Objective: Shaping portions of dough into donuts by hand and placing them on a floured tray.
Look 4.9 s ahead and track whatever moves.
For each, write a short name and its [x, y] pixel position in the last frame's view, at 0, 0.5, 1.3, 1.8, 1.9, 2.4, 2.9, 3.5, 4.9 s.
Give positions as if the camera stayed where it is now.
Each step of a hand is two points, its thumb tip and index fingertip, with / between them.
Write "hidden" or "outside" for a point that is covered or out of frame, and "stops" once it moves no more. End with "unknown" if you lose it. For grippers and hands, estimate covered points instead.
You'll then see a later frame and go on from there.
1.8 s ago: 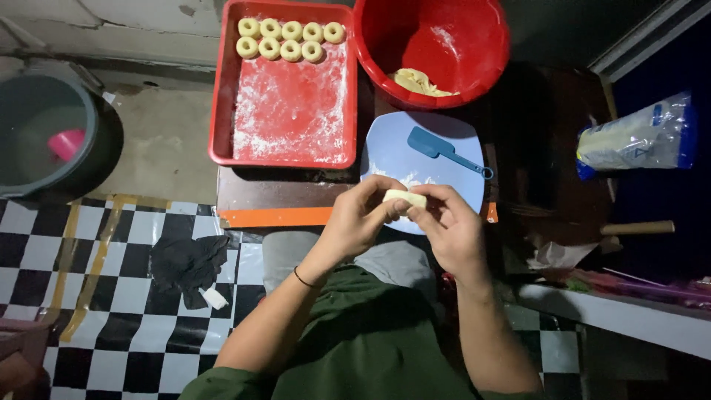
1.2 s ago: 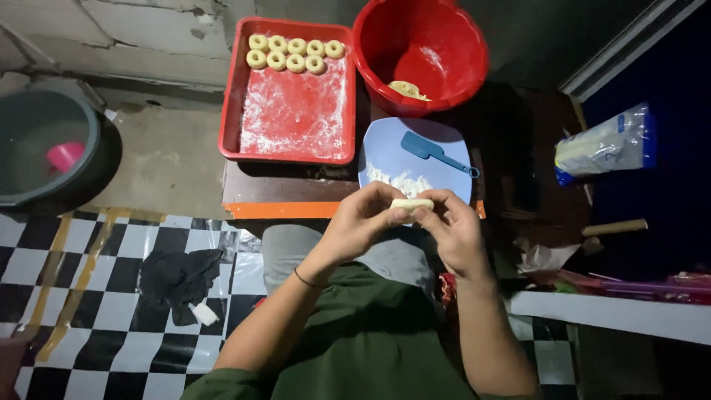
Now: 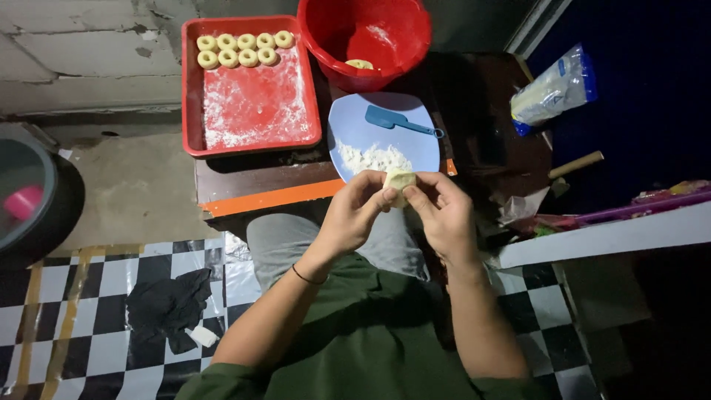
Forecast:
small piece of pale dough: [399, 184] [393, 191] [343, 159] [354, 145] [356, 137] [392, 125] [409, 123] [385, 129] [396, 140]
blue plastic spatula: [400, 121] [400, 121] [402, 132] [415, 73] [399, 75] [373, 61] stops
left hand: [397, 191]/[395, 185] [393, 203]/[388, 193] [339, 154]/[338, 156] [357, 145]/[352, 135] [361, 138]/[355, 122] [393, 131]/[387, 112] [375, 147]/[372, 139] [346, 163]/[346, 165] [348, 179]/[340, 188]
right hand: [403, 187]/[404, 178] [399, 188]/[400, 183] [415, 143]/[418, 132] [440, 85]/[438, 80] [419, 74]/[427, 74] [402, 116]/[394, 98] [407, 129]/[408, 114] [384, 131]/[383, 118] [389, 147]/[397, 126]

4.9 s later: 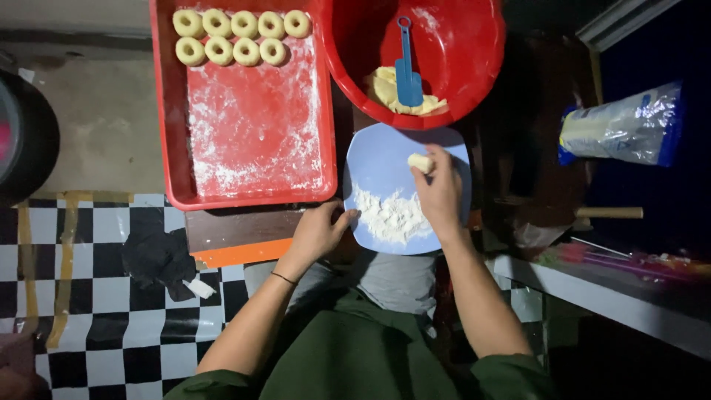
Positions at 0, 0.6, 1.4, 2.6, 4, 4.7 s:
small piece of pale dough: [420, 163] [412, 170] [413, 168] [401, 189] [409, 204] [404, 204]
left hand: [354, 213]/[344, 214] [354, 214]/[344, 215] [356, 216]/[345, 215] [400, 206]/[388, 167] [405, 209]/[401, 196] [401, 214]/[401, 180]
right hand: [410, 169]/[425, 146] [402, 172]/[407, 156] [408, 176]/[411, 161] [402, 198]/[410, 177] [413, 215]/[419, 187] [403, 221]/[409, 200]

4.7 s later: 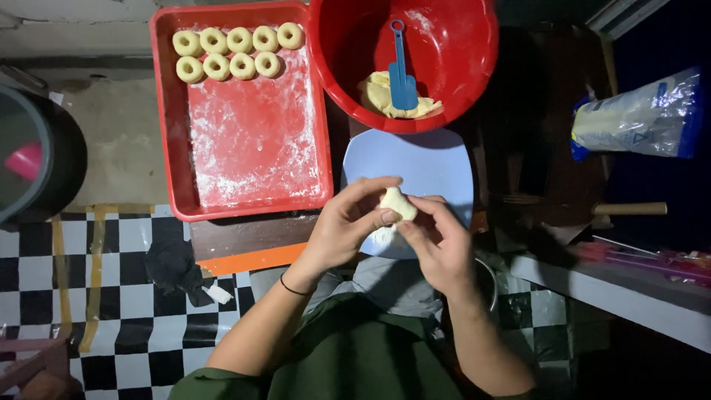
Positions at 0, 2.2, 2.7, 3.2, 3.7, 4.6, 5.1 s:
left hand: [393, 216]/[393, 181] [375, 233]/[367, 172] [325, 182]/[380, 145] [334, 169]/[398, 145] [363, 268]/[387, 158] [379, 192]/[416, 182] [368, 199]/[412, 153]
right hand: [396, 222]/[402, 201] [362, 237]/[367, 177] [327, 284]/[319, 184] [353, 262]/[351, 159] [399, 198]/[423, 179] [376, 233]/[380, 142] [352, 282]/[368, 178]

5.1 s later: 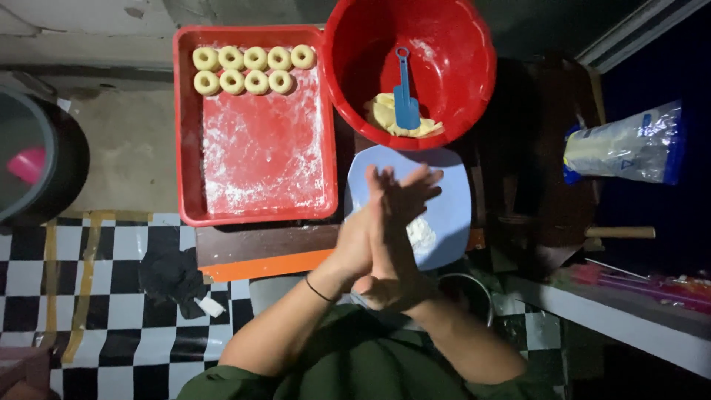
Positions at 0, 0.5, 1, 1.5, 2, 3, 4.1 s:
left hand: [375, 206]/[417, 165] [375, 178]/[409, 173] [369, 170]/[396, 153] [425, 240]/[427, 177] [382, 175]/[417, 166] [400, 208]/[418, 178] [344, 200]/[392, 164]
right hand: [359, 284]/[377, 185] [467, 194]/[466, 130] [364, 225]/[369, 148] [440, 231]/[460, 137] [490, 204]/[487, 146] [420, 210]/[438, 123] [342, 319]/[355, 208]

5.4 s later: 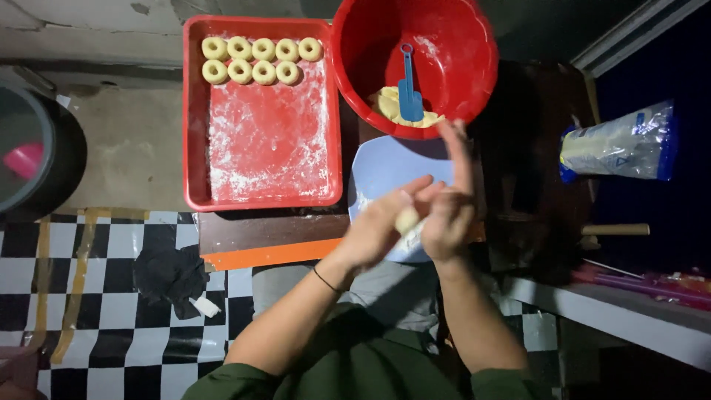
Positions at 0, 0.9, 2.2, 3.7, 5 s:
small piece of pale dough: [407, 220] hidden hidden [421, 183] [419, 180]
left hand: [394, 191]/[423, 182] [372, 206]/[392, 153] [364, 158]/[407, 145] [363, 228]/[353, 228] [362, 227]/[355, 226]
right hand: [453, 195]/[447, 128] [371, 257]/[365, 172] [365, 261]/[367, 201] [438, 201]/[422, 185] [444, 205]/[424, 188]

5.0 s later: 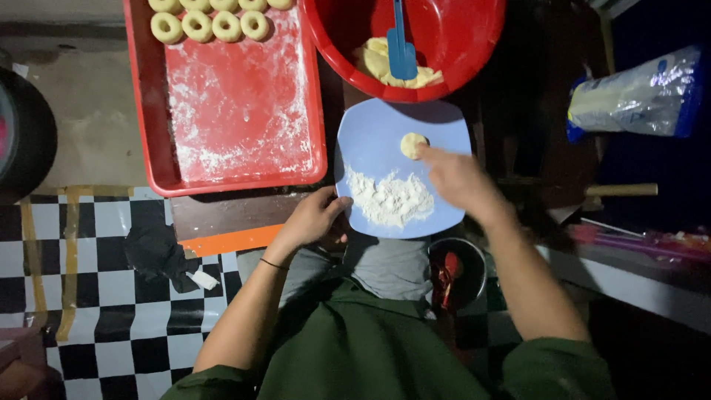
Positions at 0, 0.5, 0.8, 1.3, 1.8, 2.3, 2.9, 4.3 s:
right hand: [440, 172]/[419, 154] [424, 154]/[409, 141] [423, 165]/[406, 145] [429, 156]/[411, 134] [433, 165]/[413, 149] [430, 164]/[412, 149] [422, 150]/[405, 138] [426, 145]/[408, 137]

